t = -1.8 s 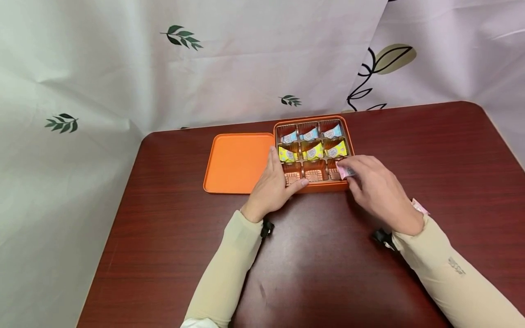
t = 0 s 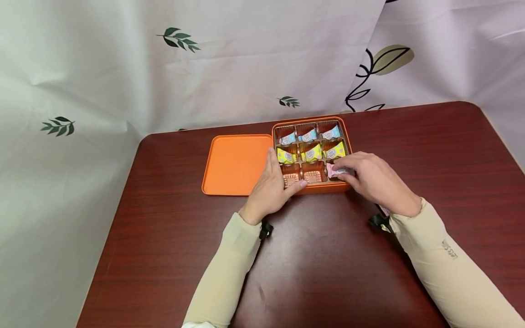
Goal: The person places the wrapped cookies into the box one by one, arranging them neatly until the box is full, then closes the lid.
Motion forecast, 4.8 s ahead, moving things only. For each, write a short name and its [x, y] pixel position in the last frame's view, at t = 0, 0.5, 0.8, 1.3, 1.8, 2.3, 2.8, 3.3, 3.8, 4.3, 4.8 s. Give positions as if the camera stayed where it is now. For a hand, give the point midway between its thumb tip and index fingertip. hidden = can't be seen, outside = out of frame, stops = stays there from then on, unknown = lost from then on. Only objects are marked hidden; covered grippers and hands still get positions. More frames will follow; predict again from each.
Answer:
right hand: [333, 173] [333, 174] [331, 174] [333, 173] [342, 169] [351, 166] [361, 173] [376, 189] [387, 204] [389, 204] [385, 199]

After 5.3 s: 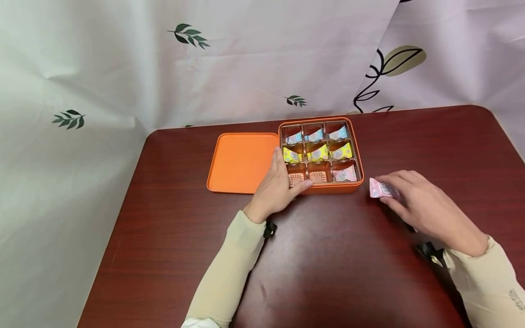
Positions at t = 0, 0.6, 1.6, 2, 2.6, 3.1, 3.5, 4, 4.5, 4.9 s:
pink wrapped cookie: [382, 189] [367, 184] [335, 172] [323, 173] [317, 177] stops
right hand: [379, 191] [365, 187] [330, 176] [319, 175] [315, 181] [314, 181] [316, 182] [315, 181] [315, 182] [319, 177]

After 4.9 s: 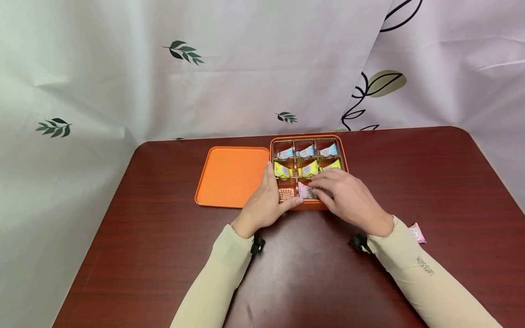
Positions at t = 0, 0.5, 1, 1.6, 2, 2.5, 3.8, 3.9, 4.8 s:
pink wrapped cookie: [415, 233] [415, 233] [415, 233] [415, 233] [415, 233] [415, 233] [398, 227] [396, 225] [380, 206]
right hand: [309, 190] [317, 186] [336, 186] [366, 202] [383, 222] [400, 238] [399, 231] [397, 229] [377, 208]

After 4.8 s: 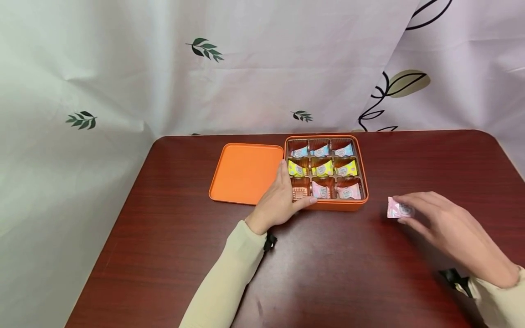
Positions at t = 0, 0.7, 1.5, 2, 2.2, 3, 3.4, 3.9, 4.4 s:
pink wrapped cookie: [400, 209] [373, 192] [339, 182] [319, 182] [308, 187] [302, 184] stops
right hand: [394, 210] [371, 197] [334, 185] [312, 185] [303, 188] [296, 189] [296, 186] [295, 188] [296, 191]

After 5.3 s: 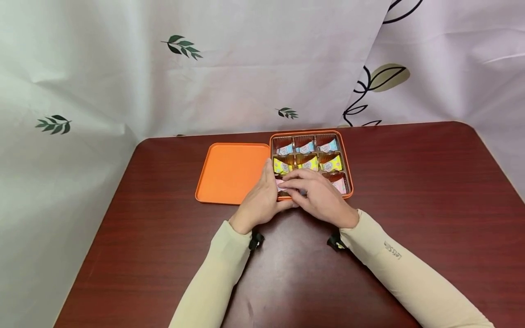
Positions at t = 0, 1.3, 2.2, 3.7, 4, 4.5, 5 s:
right hand: [280, 189] [283, 192] [277, 196] [241, 225] [239, 220] [234, 202] [232, 199]

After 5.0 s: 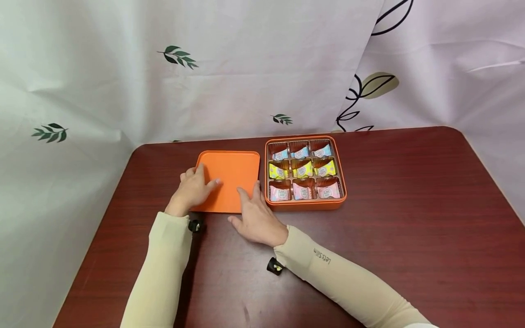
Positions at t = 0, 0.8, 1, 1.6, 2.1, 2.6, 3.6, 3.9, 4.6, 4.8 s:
orange box lid: [225, 181] [219, 178] [216, 174] [212, 160] [217, 150] [232, 137] [271, 124] [279, 121] [293, 127] [299, 128]
left hand: [204, 171] [194, 168] [191, 165] [181, 154] [183, 144] [197, 136] [232, 130] [238, 131] [250, 138] [253, 140]
right hand: [228, 204] [224, 201] [224, 199] [232, 180] [247, 163] [267, 148] [302, 123] [312, 120] [325, 114] [331, 115]

